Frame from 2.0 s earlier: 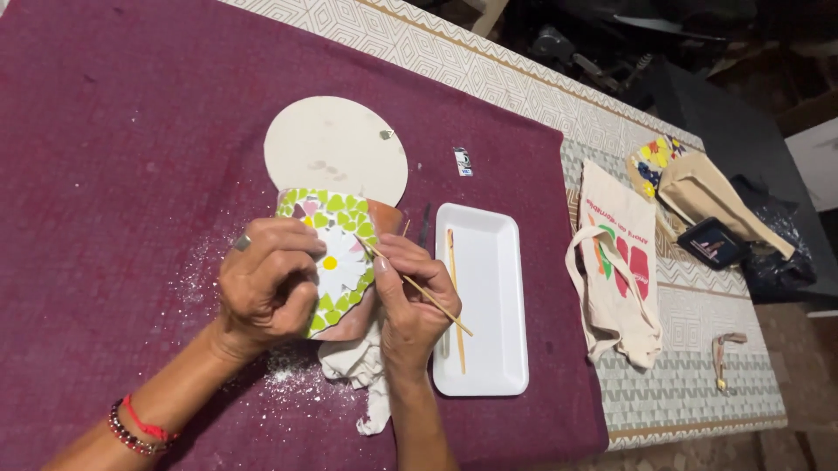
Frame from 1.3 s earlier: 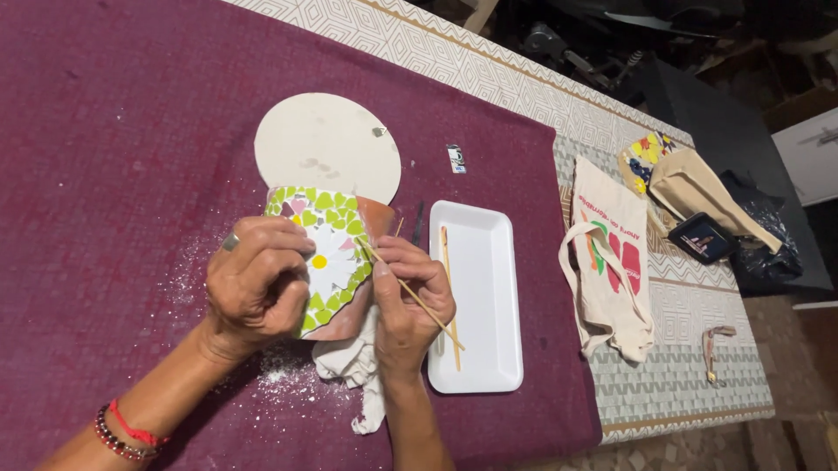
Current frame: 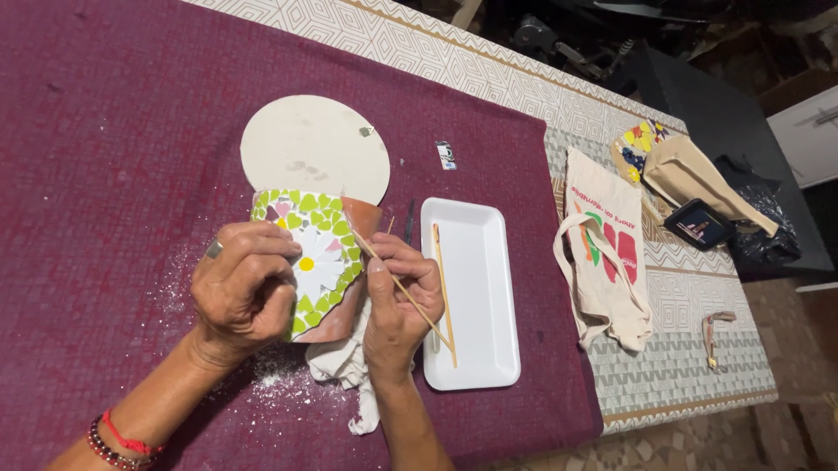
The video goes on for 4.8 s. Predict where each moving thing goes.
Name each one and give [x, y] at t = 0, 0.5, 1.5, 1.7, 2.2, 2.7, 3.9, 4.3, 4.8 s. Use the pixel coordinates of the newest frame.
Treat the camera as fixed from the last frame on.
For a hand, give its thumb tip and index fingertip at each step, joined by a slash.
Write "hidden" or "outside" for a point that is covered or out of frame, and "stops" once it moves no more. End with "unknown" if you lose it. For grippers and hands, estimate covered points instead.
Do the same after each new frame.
thin wooden skewer: [401, 288] [400, 290] [387, 281] [395, 277] [391, 273] [392, 295] [399, 306] stops
right hand: [373, 259]/[384, 271] [368, 259]/[378, 268] [353, 247]/[362, 254] [363, 246]/[374, 254] [356, 244]/[370, 253] [355, 260]/[366, 270] [367, 274]/[382, 291] [364, 274]/[380, 291] [359, 274]/[375, 291]

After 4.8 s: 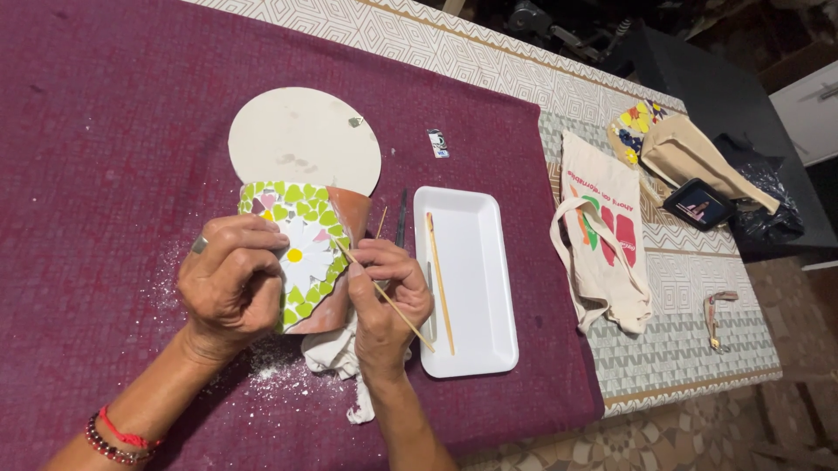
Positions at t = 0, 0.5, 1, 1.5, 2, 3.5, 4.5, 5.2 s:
thin wooden skewer: [385, 296] [396, 300] [395, 306] [395, 307] [391, 319] [388, 320] [378, 306] [374, 289]
right hand: [348, 264]/[365, 280] [362, 266]/[379, 284] [358, 275]/[375, 293] [359, 278]/[372, 296] [352, 291]/[371, 309] [348, 295]/[367, 313] [341, 288]/[356, 295] [343, 283]/[360, 283]

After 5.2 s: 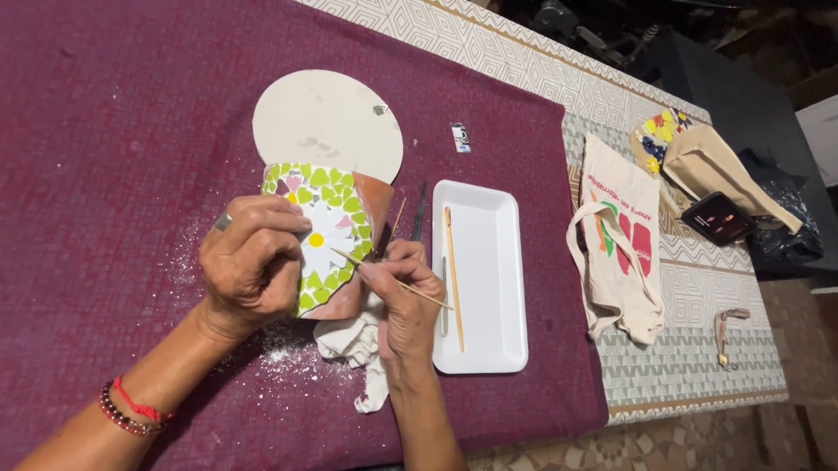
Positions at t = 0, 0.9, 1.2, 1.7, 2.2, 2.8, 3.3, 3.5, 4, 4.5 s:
thin wooden skewer: [392, 279] [402, 277] [400, 274] [401, 275] [389, 273] [400, 279] [394, 275] [391, 275] [418, 282] [359, 330]
right hand: [361, 271]/[378, 271] [370, 269]/[385, 274] [368, 268]/[386, 270] [369, 269]/[384, 273] [360, 267]/[376, 270] [371, 270]/[385, 273] [363, 267]/[378, 272] [359, 271]/[375, 272] [391, 271]/[402, 278] [316, 334]/[328, 310]

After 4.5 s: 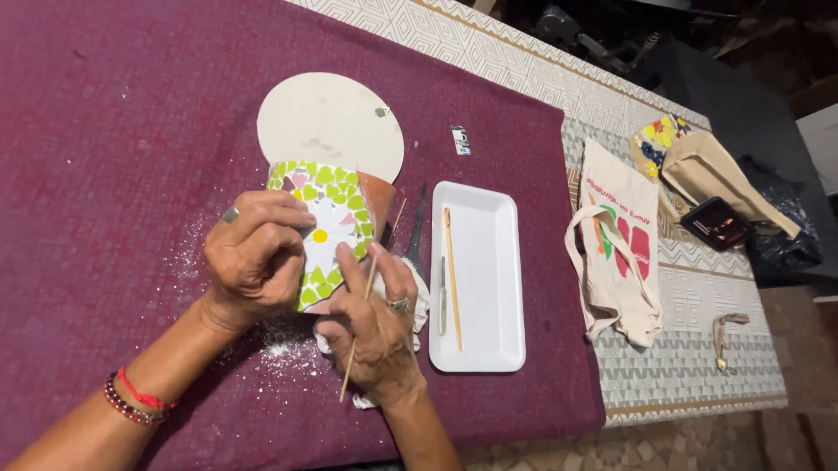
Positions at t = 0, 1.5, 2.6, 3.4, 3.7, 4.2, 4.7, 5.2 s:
terracotta pot with daisy mosaic: [326, 237] [332, 233] [340, 239] [341, 240] [340, 240] [344, 240] stops
thin wooden skewer: [359, 324] [394, 350] [427, 219] [403, 212] [399, 215] [425, 200] [411, 194] [401, 194]
left hand: [283, 236]/[296, 247] [308, 230]/[303, 247] [316, 239]/[310, 205] [313, 239]/[311, 209] [316, 239]/[314, 208] [319, 239]/[318, 219] stops
right hand: [317, 327]/[330, 305] [372, 367]/[345, 306] [396, 221]/[420, 202] [372, 224]/[402, 186] [364, 228]/[395, 193] [406, 200]/[415, 177] [378, 212]/[400, 181] [364, 221]/[390, 181]

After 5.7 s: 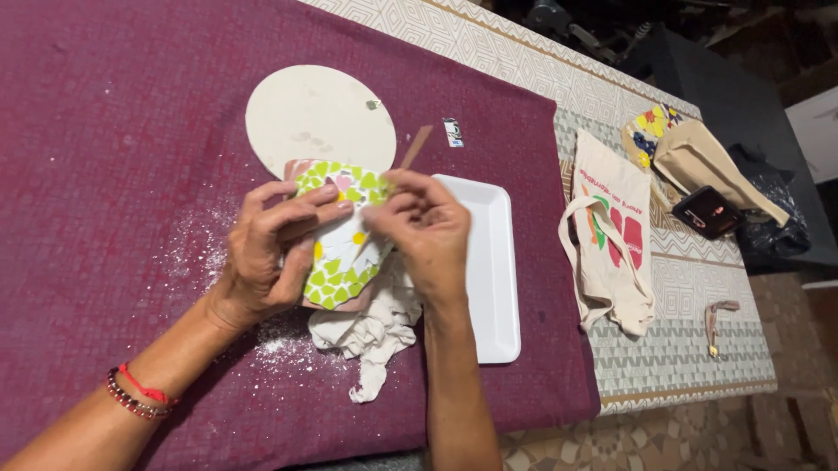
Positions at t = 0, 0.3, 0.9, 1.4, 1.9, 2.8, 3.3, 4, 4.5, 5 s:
thin wooden skewer: [394, 186] [410, 213] [402, 219] [401, 222] [406, 224] [416, 231] [416, 235] [411, 246] [412, 248] [415, 255]
left hand: [317, 232]/[317, 217] [321, 238]/[330, 206] [321, 243]/[329, 211] stops
right hand: [355, 214]/[383, 174] [380, 217]/[404, 210] [372, 226]/[402, 214] [372, 227]/[401, 216] [377, 231]/[402, 221] [387, 233]/[409, 230] [386, 235]/[406, 234] [370, 256]/[396, 249] [371, 257]/[397, 255] [374, 262]/[401, 264]

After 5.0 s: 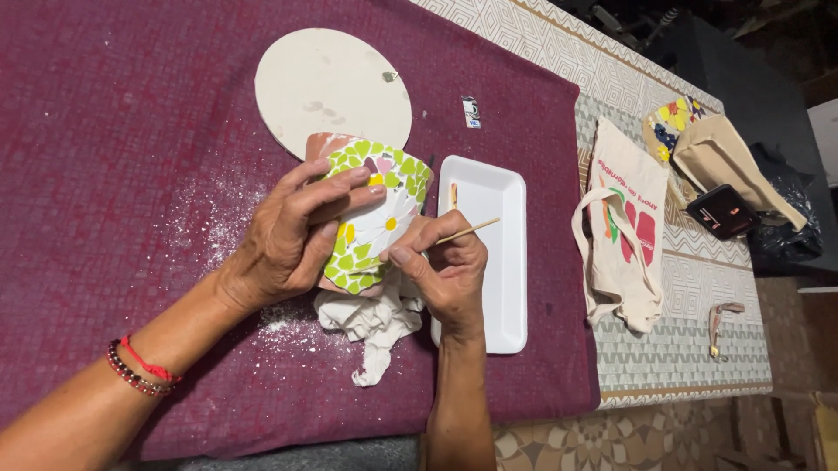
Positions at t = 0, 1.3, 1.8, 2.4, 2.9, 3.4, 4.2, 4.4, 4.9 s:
thin wooden skewer: [432, 245] [438, 245] [436, 241] [445, 235] [446, 234] [447, 233] [459, 228] [452, 231] [441, 248]
left hand: [337, 225]/[349, 196] [340, 225]/[350, 195] [340, 225]/[350, 192] [341, 224]/[351, 193] [341, 226]/[351, 193] [341, 226]/[350, 197] [343, 227]/[349, 197] [360, 240]/[350, 197] [359, 240]/[344, 194]
right hand: [389, 249]/[416, 253] [398, 252]/[424, 254] [392, 250]/[420, 250] [407, 239]/[430, 242] [407, 240]/[433, 241] [409, 237]/[432, 239] [421, 232]/[444, 233] [411, 235]/[437, 236] [406, 252]/[434, 251]

